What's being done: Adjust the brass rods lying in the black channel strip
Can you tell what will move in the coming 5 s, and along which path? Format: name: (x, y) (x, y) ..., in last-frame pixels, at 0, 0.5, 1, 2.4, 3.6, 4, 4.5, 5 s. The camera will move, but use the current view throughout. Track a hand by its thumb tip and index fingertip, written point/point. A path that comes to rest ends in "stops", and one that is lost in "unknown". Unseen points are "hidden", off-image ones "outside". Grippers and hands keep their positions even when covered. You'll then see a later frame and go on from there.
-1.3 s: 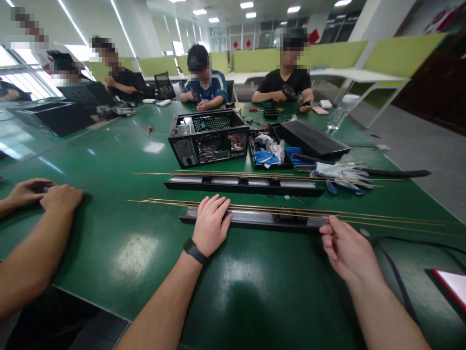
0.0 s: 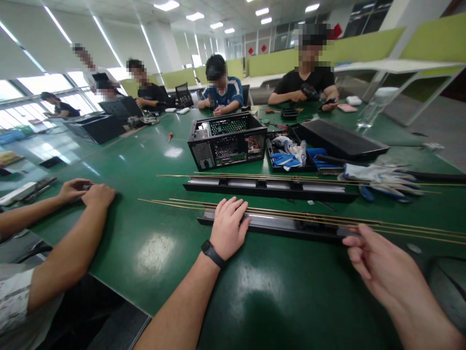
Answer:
long thin brass rod: (271, 214) (264, 213) (251, 213) (245, 215) (243, 212) (242, 212) hidden hidden
right hand: (357, 227)/(357, 232) (362, 227)/(362, 232) (362, 225)/(362, 231) (360, 223)/(360, 229) (371, 230)/(376, 226) (361, 230)/(361, 226) unknown

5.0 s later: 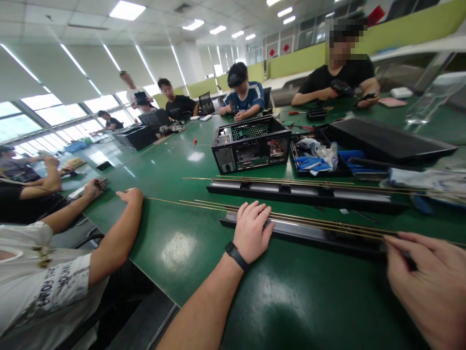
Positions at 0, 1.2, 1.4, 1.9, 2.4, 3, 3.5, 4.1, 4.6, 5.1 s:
long thin brass rod: hidden (270, 219) (271, 219) (279, 221) (286, 222) (294, 224) (303, 225) (321, 228) (337, 230) (356, 235)

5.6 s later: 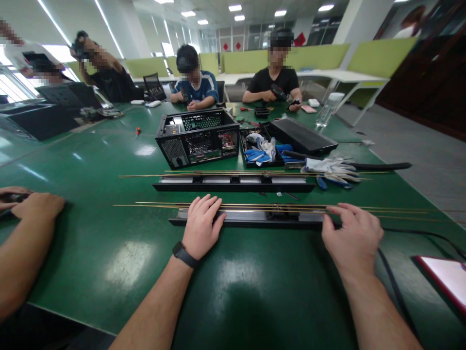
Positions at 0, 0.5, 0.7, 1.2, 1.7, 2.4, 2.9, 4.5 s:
long thin brass rod: (300, 212) (310, 212) (310, 212) (319, 213) (320, 212) (322, 213) (322, 212) hidden

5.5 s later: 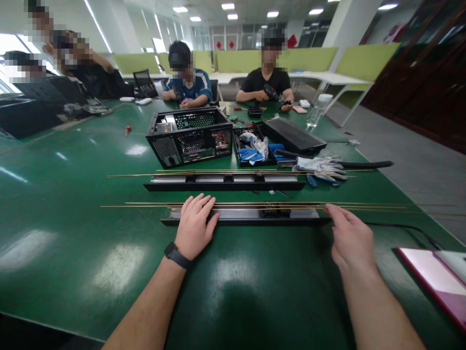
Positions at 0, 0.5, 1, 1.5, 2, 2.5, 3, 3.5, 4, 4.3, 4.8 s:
long thin brass rod: (309, 209) (303, 209) (297, 210) (283, 208) (270, 208) (255, 209) (249, 209) (245, 208) (240, 209) (237, 208) (235, 210)
right hand: (326, 204)/(328, 205) (331, 205)/(332, 205) (331, 205)/(333, 205) (323, 206)/(323, 208) (321, 206)/(320, 207) (312, 206)/(312, 207) (308, 206)/(306, 206) (308, 206)/(308, 207) (306, 208)/(306, 207) (305, 207)/(306, 207) (302, 209)/(300, 206)

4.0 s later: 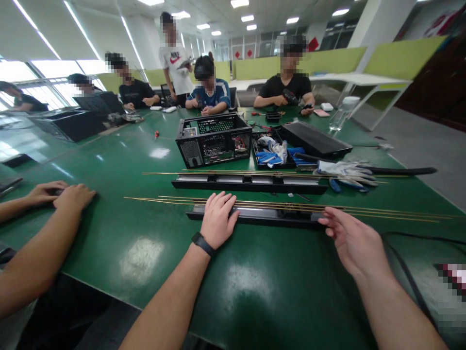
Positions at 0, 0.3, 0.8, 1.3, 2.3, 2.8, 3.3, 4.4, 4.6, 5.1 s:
long thin brass rod: (259, 208) (255, 207) (254, 208) (245, 206) (257, 208) (253, 208) (253, 207) (244, 206) (239, 206) (234, 204)

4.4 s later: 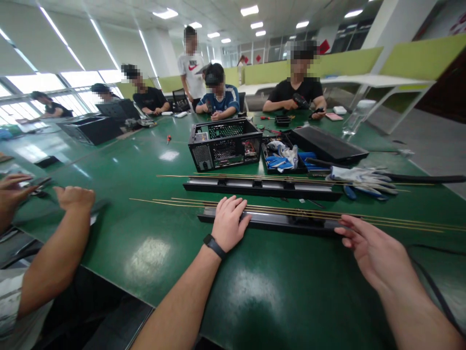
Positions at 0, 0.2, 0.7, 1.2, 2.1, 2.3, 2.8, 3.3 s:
long thin brass rod: (255, 211) (250, 211) (244, 208) (232, 208) (238, 210) (233, 210) (234, 211) (248, 211)
right hand: (345, 218)/(343, 218) (344, 218)/(340, 217) (343, 219)/(339, 217) (341, 220)/(338, 218) (342, 216)/(336, 215) (338, 217)/(331, 214) (346, 216)/(340, 216) (352, 223)/(357, 212)

